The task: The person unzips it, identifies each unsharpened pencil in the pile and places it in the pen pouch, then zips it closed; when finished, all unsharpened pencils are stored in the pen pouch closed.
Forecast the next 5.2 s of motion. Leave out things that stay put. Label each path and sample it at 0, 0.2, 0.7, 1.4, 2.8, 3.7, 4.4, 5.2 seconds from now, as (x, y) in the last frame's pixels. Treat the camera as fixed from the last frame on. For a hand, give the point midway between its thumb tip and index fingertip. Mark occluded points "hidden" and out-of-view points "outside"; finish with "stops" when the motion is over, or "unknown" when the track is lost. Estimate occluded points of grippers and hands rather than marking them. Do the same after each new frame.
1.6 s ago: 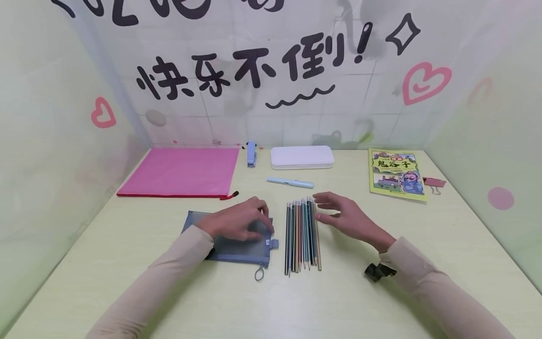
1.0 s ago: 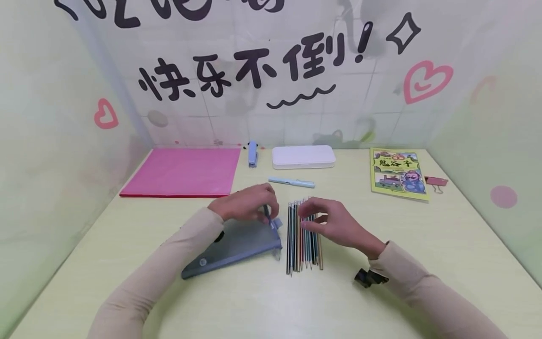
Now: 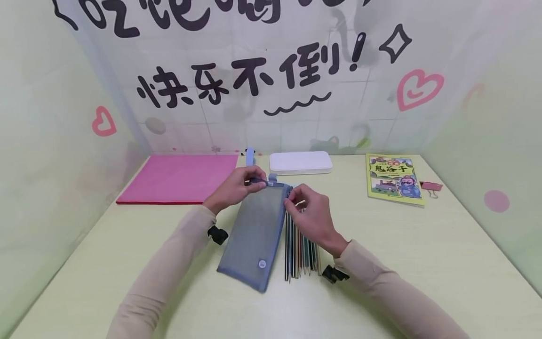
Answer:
blue mesh pen pouch: (255, 235) (257, 234) (257, 234) (262, 226) (253, 214) (267, 213) (263, 218) (251, 232)
left hand: (267, 184) (272, 178) (287, 183) (273, 170) (249, 154) (259, 189) (248, 196) (252, 203)
right hand: (288, 203) (290, 198) (289, 189) (280, 196) (266, 215) (277, 195) (284, 208) (314, 222)

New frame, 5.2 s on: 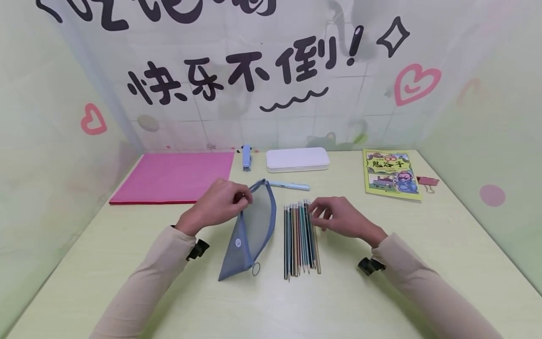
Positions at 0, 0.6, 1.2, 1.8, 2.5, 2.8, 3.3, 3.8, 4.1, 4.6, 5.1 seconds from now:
tan unsharpened pencil: (316, 239) (320, 239) (323, 236) (281, 213) (265, 221) hidden hidden hidden hidden hidden hidden
left hand: (249, 202) (251, 205) (249, 204) (257, 204) (259, 198) (259, 199) (258, 201) (260, 202) stops
right hand: (312, 220) (318, 237) (319, 230) (282, 203) (264, 218) (270, 216) (305, 225) (308, 230) stops

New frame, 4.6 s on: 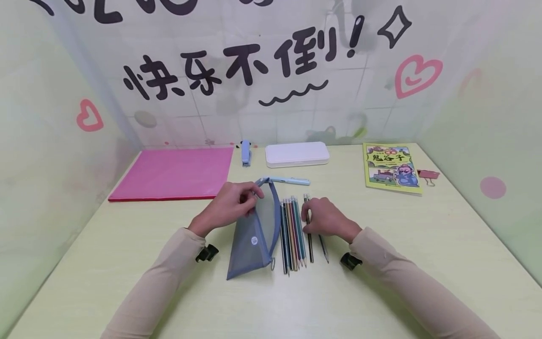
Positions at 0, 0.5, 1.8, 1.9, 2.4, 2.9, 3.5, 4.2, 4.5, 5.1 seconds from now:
black striped unsharpened pencil: (309, 230) (309, 229) (274, 209) (273, 211) hidden hidden hidden hidden hidden hidden
tan unsharpened pencil: (291, 235) (291, 235) (291, 235) (291, 235) (291, 235) (291, 235) (291, 235) (295, 242) (292, 231) (286, 204)
right hand: (307, 228) (307, 226) (272, 212) (272, 214) (286, 210) (294, 232) (292, 235) (292, 236) (291, 229) (283, 203)

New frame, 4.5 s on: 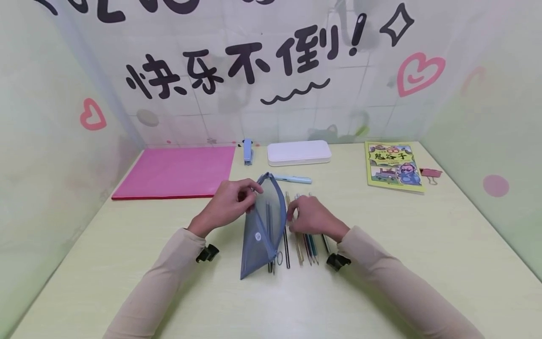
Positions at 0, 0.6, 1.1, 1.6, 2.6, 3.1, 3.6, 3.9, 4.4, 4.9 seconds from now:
blue mesh pen pouch: (263, 227) (262, 228) (263, 229) (262, 228) (261, 226) (259, 228) (258, 229) (259, 229) (259, 230) (248, 232)
tan unsharpened pencil: (295, 229) (287, 201) (277, 205) (273, 213) hidden hidden hidden hidden hidden hidden
black striped unsharpened pencil: (286, 237) (286, 237) (286, 237) (286, 237) (286, 237) (285, 234) (287, 230) (288, 215) (277, 197) (258, 212)
left hand: (258, 196) (262, 197) (264, 198) (262, 195) (251, 196) (250, 196) (251, 197) (252, 198) (255, 198) (247, 198)
right hand: (293, 227) (285, 201) (275, 206) (272, 215) (285, 222) (283, 234) (282, 225) (285, 212) (274, 194) (254, 218)

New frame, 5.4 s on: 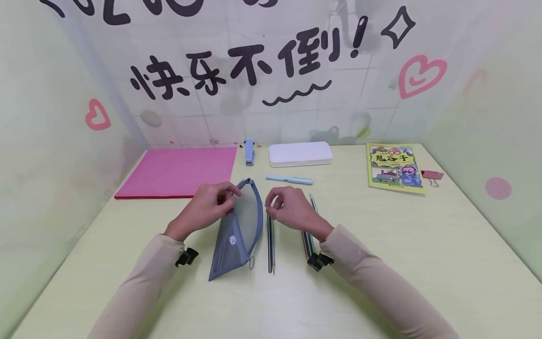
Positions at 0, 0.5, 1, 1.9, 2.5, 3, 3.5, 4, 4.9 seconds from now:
blue mesh pen pouch: (238, 232) (233, 231) (233, 229) (239, 234) (252, 231) (252, 231) (252, 229) (252, 227) (247, 212)
black striped unsharpened pencil: (269, 239) (268, 239) (267, 237) (281, 221) (265, 206) hidden hidden hidden hidden
teal sharpened pencil: (274, 239) (274, 239) (288, 242) (301, 239) stops
left hand: (238, 200) (238, 200) (235, 198) (246, 202) (253, 197) (252, 196) (251, 194) (249, 193) (253, 251)
right hand: (267, 213) (265, 223) (264, 230) (272, 213) (263, 200) (261, 211) (270, 237) (275, 253) (261, 243)

